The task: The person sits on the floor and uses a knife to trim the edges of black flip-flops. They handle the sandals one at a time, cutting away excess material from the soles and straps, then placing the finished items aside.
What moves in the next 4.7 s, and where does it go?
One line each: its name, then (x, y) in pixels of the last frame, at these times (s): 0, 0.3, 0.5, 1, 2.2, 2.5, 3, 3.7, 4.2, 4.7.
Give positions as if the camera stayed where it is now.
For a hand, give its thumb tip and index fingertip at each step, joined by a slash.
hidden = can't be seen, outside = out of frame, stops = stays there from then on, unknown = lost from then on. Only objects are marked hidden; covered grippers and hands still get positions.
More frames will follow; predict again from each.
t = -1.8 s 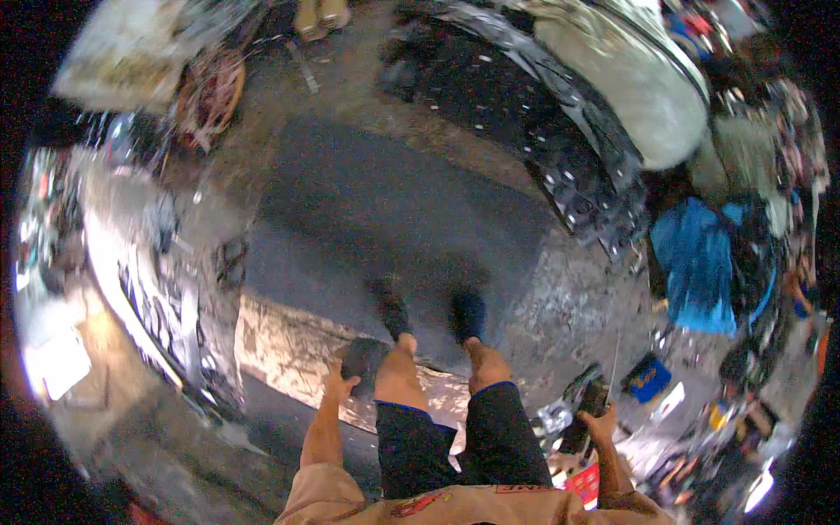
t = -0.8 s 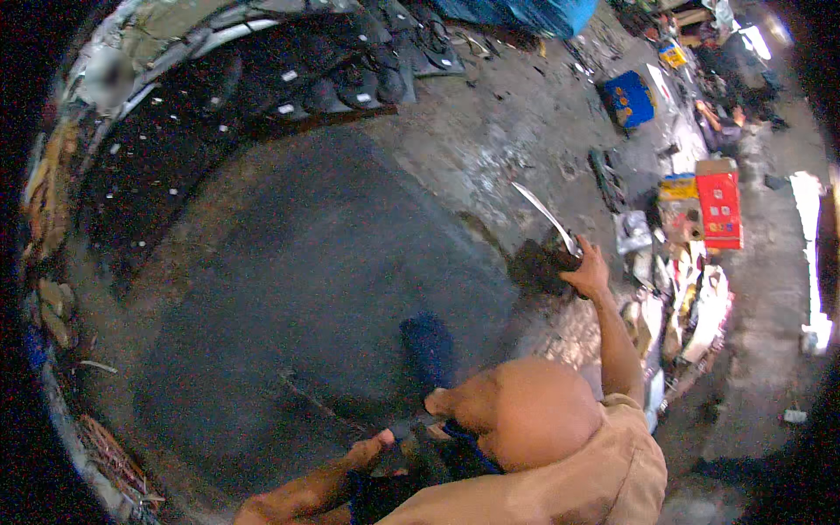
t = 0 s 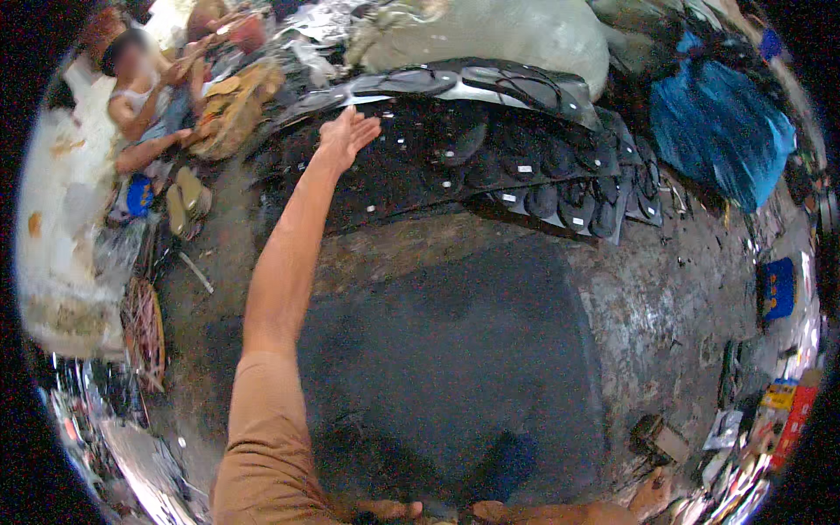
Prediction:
long knife: (638, 470) (645, 476) (650, 480) hidden (664, 454) (658, 489) (682, 442) (647, 467) (665, 461) (687, 451)
rubber strip with attached flip-flops: (413, 83) (437, 61) (502, 88) (559, 308) (584, 330) (598, 343) (567, 364) (588, 379) (604, 370) (601, 378)
left hand: (350, 103)/(361, 116) (385, 64)/(375, 74) (431, 87)/(419, 92) (461, 308)/(466, 306) (428, 333)/(420, 322) (421, 341)/(426, 342) (419, 345)/(415, 335) (476, 335)/(471, 316) (445, 329)/(435, 321) (469, 337)/(455, 328)
right hand: (647, 455)/(664, 454) (637, 463)/(642, 467) (640, 490)/(637, 495) outside/(640, 524) (647, 478)/(644, 475) (636, 512)/(638, 511) (649, 476)/(664, 465) (615, 489)/(631, 478) (650, 483)/(647, 476) (663, 476)/(678, 467)

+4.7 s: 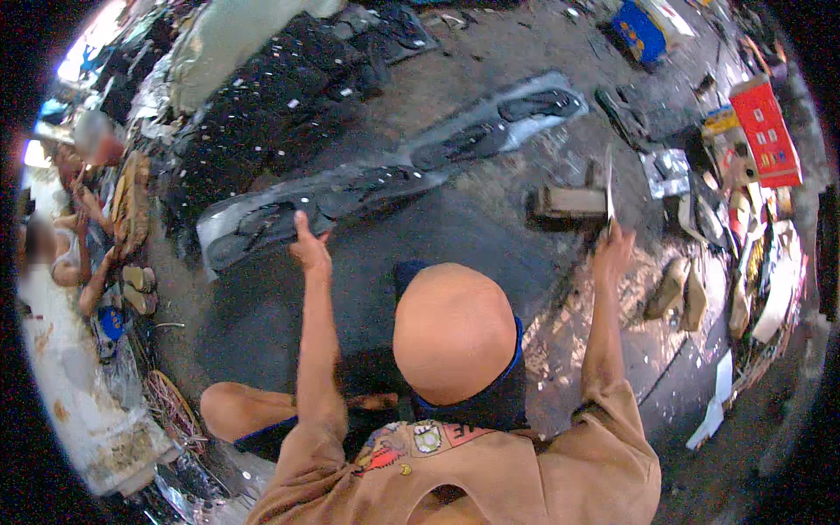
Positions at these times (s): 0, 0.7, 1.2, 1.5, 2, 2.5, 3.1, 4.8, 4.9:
long knife: (610, 201) (620, 249) (370, 277) (354, 280) (311, 228) (317, 159) (377, 352) (303, 372) (303, 371)
rubber strip with attached flip-flops: (400, 171) (383, 141) (366, 207) (369, 205) (362, 208) (423, 183) stops
black flip-flop: hidden hidden hidden hidden (264, 294) (212, 325) (251, 349) (295, 394) (295, 393)
left hand: (298, 213)/(300, 219) (303, 162)/(321, 165) (296, 262)/(313, 261) (292, 264)/(311, 265) (292, 271)/(302, 271) (249, 331)/(245, 310) (251, 353)/(256, 335) (326, 414)/(311, 406) (328, 416)/(313, 408)
right hand: (605, 237)/(615, 221) (581, 289)/(601, 279) (395, 341)/(406, 344) (376, 336)/(391, 341) (338, 279)/(347, 276) (275, 286)/(303, 292) (436, 404)/(442, 394) (395, 403)/(385, 378) (396, 403)/(384, 377)

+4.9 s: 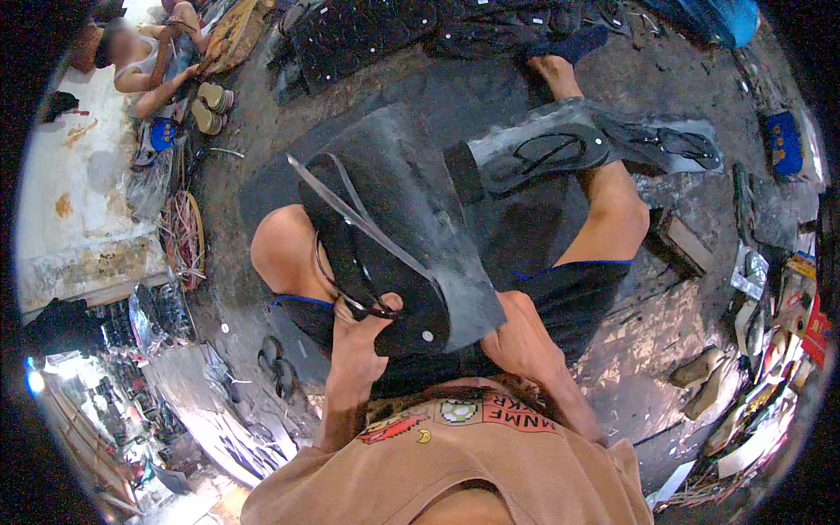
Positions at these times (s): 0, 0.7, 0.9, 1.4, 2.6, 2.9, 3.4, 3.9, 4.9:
long knife: (387, 244) (337, 200) (299, 154) (422, 135) (430, 293) (357, 228) (361, 74) (457, 210) (403, 243)
black flip-flop: (374, 262) (376, 258) (366, 268) (353, 250) (376, 334) (376, 325) (305, 224) (353, 188) (364, 218)
left hand: (398, 305)/(384, 288) (398, 301)/(381, 274) (382, 309)/(366, 288) (368, 311)/(358, 281) (321, 266)/(347, 257) (349, 263)/(362, 249) (376, 230)/(382, 188) (351, 186)/(361, 169) (360, 230)/(365, 231)
right hand: (469, 326)/(469, 293) (420, 285)/(431, 256) (367, 228)/(382, 222) (405, 283)/(405, 270) (485, 351)/(495, 339) (454, 263)/(462, 241) (442, 176)/(422, 127) (500, 282)/(510, 269) (463, 314)/(475, 305)

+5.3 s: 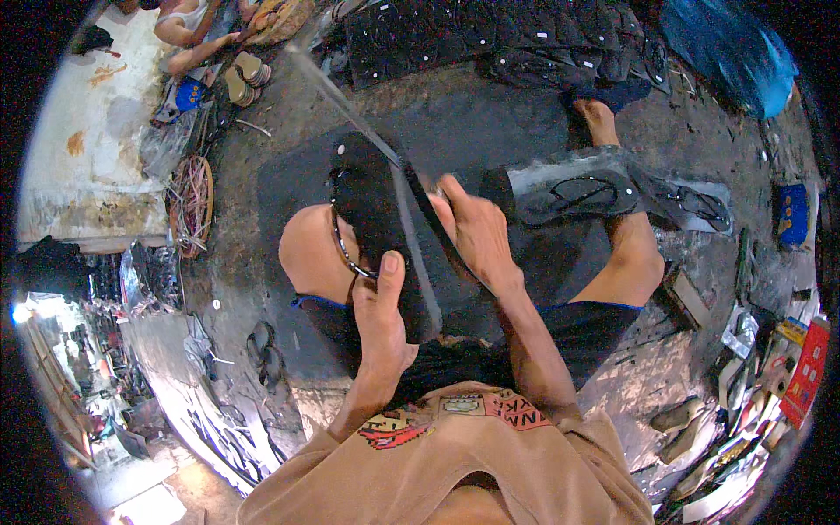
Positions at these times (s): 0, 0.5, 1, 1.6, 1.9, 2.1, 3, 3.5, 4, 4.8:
long knife: (367, 131) (469, 67) (465, 323) (372, 241) (487, 158) (579, 202) (644, 300) (522, 207) (512, 130) (513, 264)
rubber strip with attached flip-flops: (626, 193) (626, 193) (626, 193) (626, 193) (626, 193) (626, 193) (569, 145) (551, 137) (575, 161) (603, 167)
black flip-flop: (381, 236) (419, 216) (413, 321) (425, 343) (395, 268) (207, 197) (250, 188) stops
black flip-flop: hidden hidden hidden hidden hidden hidden hidden hidden (465, 158) (431, 186)
left hand: (381, 250)/(402, 261) (443, 304)/(415, 260) (353, 270)/(377, 264) (395, 287)/(403, 270) (256, 222)/(288, 207) (149, 267)/(161, 254) (514, 132)/(501, 135) (489, 138)/(479, 136) (491, 176)/(484, 167) (451, 172)/(447, 163)
right hand: (424, 201)/(440, 197) (461, 151)/(460, 164) (509, 397)/(505, 382) (472, 287)/(464, 255) (496, 223)/(483, 218) (575, 269)/(550, 266) (620, 310)/(620, 302) (524, 262)/(526, 276) (514, 170)/(528, 159) (533, 356)/(532, 345)

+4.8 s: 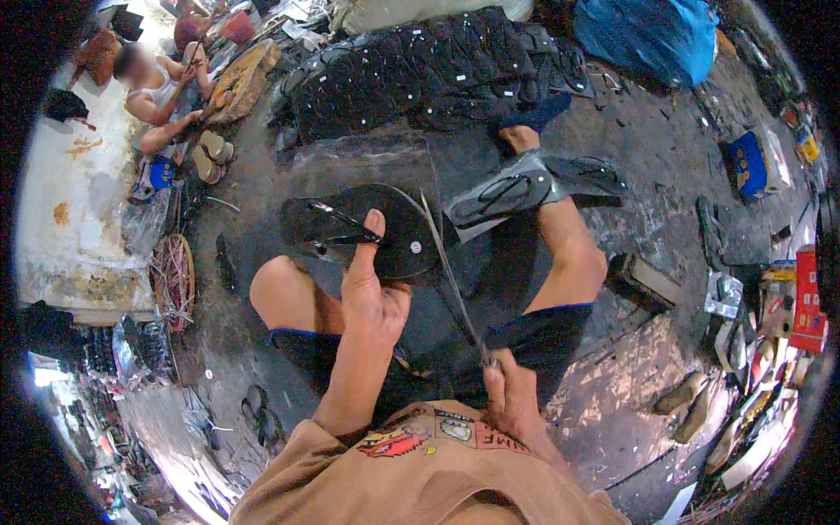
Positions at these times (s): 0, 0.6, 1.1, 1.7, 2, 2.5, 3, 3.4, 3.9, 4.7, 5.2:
long knife: (454, 289) (396, 247) (399, 322) (328, 245) (311, 212) (358, 179) (419, 355) (328, 295) (354, 170) (386, 274) (411, 338)
black flip-flop: (362, 234) (364, 284) (348, 307) (352, 313) (345, 331) (364, 349) (342, 384) (337, 368) (284, 297) (348, 276) (336, 274)
left hand: (374, 219)/(374, 213) (403, 302)/(383, 278) (361, 328)/(360, 316) (369, 348)/(365, 331) (366, 363)/(362, 344) (338, 303)/(345, 290) (318, 321)/(334, 309) (336, 323)/(340, 310) (333, 286)/(346, 271) (376, 302)/(372, 282) (333, 291)/(346, 291)
right hand: (489, 366)/(490, 359) (453, 322)/(462, 315) (454, 387)/(462, 378) (398, 309)/(398, 300) (327, 256)/(339, 262) (375, 309)/(383, 283) (476, 406)/(477, 394) (402, 303)/(399, 275) (414, 257)/(394, 222) (453, 335)/(467, 324) (455, 390)/(464, 382)

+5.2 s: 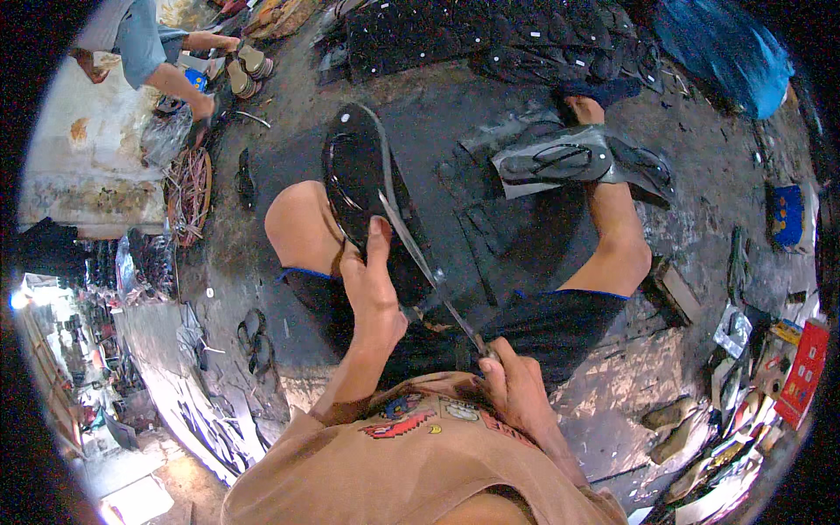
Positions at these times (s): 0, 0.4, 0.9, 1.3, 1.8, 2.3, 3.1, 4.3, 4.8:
long knife: (437, 289) (392, 230) (420, 67) (469, 98) (437, 325) (365, 217) (710, 323) (698, 310) (627, 255)
rubber strip with attached flip-flops: (588, 160) (588, 160) (588, 160) (588, 160) (588, 160) (588, 160) (588, 160) (528, 120) (504, 127)
black flip-flop: (371, 203) (372, 217) (390, 237) (417, 267) (382, 324) (392, 328) (268, 173) stops
left hand: (366, 223)/(378, 224) (374, 225)/(379, 225) (384, 251)/(396, 265) (406, 235)/(395, 209) (334, 249)/(353, 236) (375, 258)/(377, 247) (354, 194)/(374, 184) (519, 121)/(509, 118) (484, 126)/(479, 137)
right hand: (473, 355)/(482, 347) (452, 296)/(465, 289) (446, 134)/(458, 146) (431, 213)/(447, 203) (483, 393)/(488, 384) (450, 264)/(448, 245) (690, 337)/(674, 318) (668, 335)/(683, 332) (616, 282)/(626, 267)

